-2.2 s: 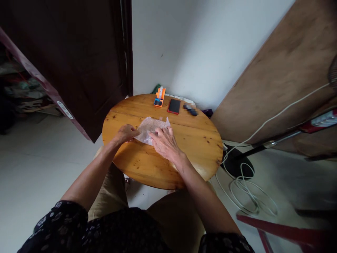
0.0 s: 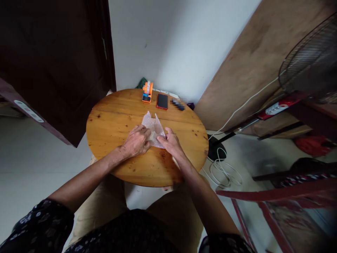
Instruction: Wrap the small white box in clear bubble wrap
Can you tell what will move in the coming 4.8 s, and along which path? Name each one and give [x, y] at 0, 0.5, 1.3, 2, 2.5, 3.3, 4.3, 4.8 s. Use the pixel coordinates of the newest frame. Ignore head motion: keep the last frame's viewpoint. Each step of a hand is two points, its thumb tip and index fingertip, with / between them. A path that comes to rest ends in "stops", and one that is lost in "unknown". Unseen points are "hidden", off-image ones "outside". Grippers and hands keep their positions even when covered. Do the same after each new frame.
clear bubble wrap sheet: [154, 131] [151, 129] [149, 126] [150, 128] [151, 131] [151, 129] [150, 133] [148, 139]
left hand: [147, 142]/[151, 138] [147, 143]/[153, 139] [147, 136]/[148, 139] [148, 137]/[148, 137] [148, 137]/[149, 138] [149, 138]/[155, 134] [147, 136]/[144, 130] [145, 139]/[150, 134]
right hand: [158, 137]/[163, 128] [154, 132]/[156, 125] [150, 138]/[151, 124] [156, 126]/[144, 114] [153, 118]/[146, 117] [161, 124]/[160, 119] [153, 132]/[152, 130] [148, 146]/[148, 139]

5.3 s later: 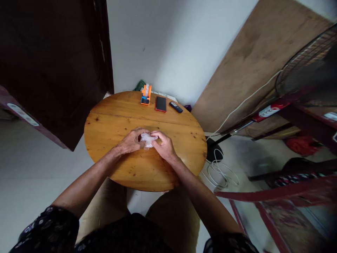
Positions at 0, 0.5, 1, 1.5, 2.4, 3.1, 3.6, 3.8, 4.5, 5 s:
small white box with red logo: hidden [148, 143] [147, 143] [146, 141] [145, 137] stops
left hand: [146, 142]/[150, 135] [148, 144]/[151, 137] [150, 142]/[151, 135] [149, 138]/[149, 136] [144, 133]/[143, 126] [143, 132]/[143, 128] [142, 132]/[142, 128] [139, 128]/[138, 126] [142, 131]/[140, 128] [139, 129]/[138, 127]
right hand: [151, 140]/[150, 137] [149, 135]/[149, 136] [149, 133]/[149, 130] [149, 129]/[148, 133] [150, 131]/[146, 131] [146, 137]/[143, 135] [149, 135]/[147, 134] [157, 131]/[153, 130] [151, 135]/[146, 133] [158, 130]/[154, 130]

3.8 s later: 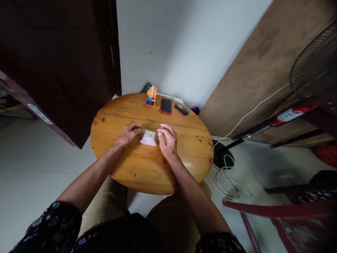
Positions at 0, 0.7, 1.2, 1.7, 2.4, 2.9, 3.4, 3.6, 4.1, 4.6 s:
left hand: [142, 129]/[142, 128] [145, 132]/[144, 130] [142, 130]/[141, 128] [143, 131]/[142, 129] [144, 132]/[143, 130] [144, 132]/[143, 131] [142, 132]/[142, 131] [143, 133]/[143, 132] [146, 133]/[144, 129] [150, 137]/[147, 128]
right hand: [160, 132]/[156, 131] [154, 137]/[149, 135] [161, 132]/[158, 132] [153, 137]/[150, 134] [152, 138]/[149, 136] [155, 136]/[153, 134] [159, 134]/[155, 132] [156, 136]/[154, 131] [155, 134]/[153, 131] [156, 128]/[154, 130]

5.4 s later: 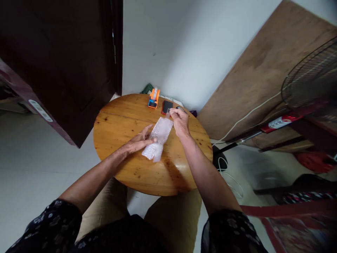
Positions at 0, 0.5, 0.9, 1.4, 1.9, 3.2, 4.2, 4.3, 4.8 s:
clear bubble wrap sheet: [158, 139] [155, 142] [159, 139] [160, 138] [160, 134] [156, 146] [156, 142] stops
small white box with red logo: hidden hidden hidden [155, 145] [157, 143] [161, 144] [187, 137] stops
left hand: [158, 141]/[154, 125] [154, 139]/[155, 131] [153, 135]/[152, 129] [151, 137]/[148, 139] [143, 134]/[142, 130] [145, 142]/[146, 141] [153, 154]/[153, 136] [153, 153]/[152, 137] [150, 146]/[148, 137]
right hand: [170, 110]/[169, 112] [159, 133]/[162, 131] [167, 131]/[166, 132] [168, 130]/[166, 133] [173, 132]/[173, 131] [164, 147]/[165, 152] [182, 133]/[184, 126] [173, 134]/[172, 128] [166, 139]/[163, 138]

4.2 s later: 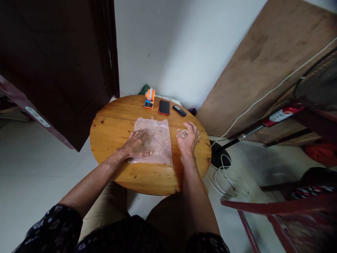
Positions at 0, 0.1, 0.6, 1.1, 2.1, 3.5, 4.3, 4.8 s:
small white box with red logo: [183, 134] [185, 135] [185, 135] [185, 135] [185, 135] [171, 131] [156, 138] [154, 138]
left hand: [150, 153]/[149, 136] [150, 153]/[149, 136] [147, 146]/[145, 137] [146, 146]/[145, 135] [148, 148]/[150, 141] [143, 141]/[144, 138] stops
right hand: [178, 131]/[180, 124] [169, 132]/[167, 127] [162, 138]/[159, 137] [163, 136]/[162, 131] [165, 137]/[162, 134] [169, 133]/[171, 123] [158, 143]/[153, 131] [156, 143]/[151, 131]

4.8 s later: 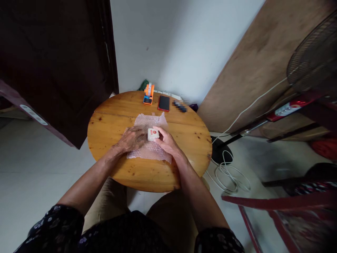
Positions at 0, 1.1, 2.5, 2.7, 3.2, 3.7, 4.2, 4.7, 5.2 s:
clear bubble wrap sheet: [150, 138] [150, 138] [155, 131] [154, 129] [153, 130] [152, 131] [151, 132] [150, 132] [145, 131]
left hand: [142, 141]/[146, 136] [143, 140]/[146, 135] [146, 135]/[145, 137] [146, 131]/[145, 133] [151, 139]/[151, 126] [152, 130]/[149, 132] [150, 133]/[148, 134] stops
right hand: [156, 140]/[151, 127] [155, 139]/[151, 127] [165, 124]/[159, 122] [160, 132]/[160, 121] [159, 131]/[158, 132] [161, 130]/[161, 129] [161, 131]/[162, 127] [162, 131]/[164, 124] [152, 134]/[148, 132]

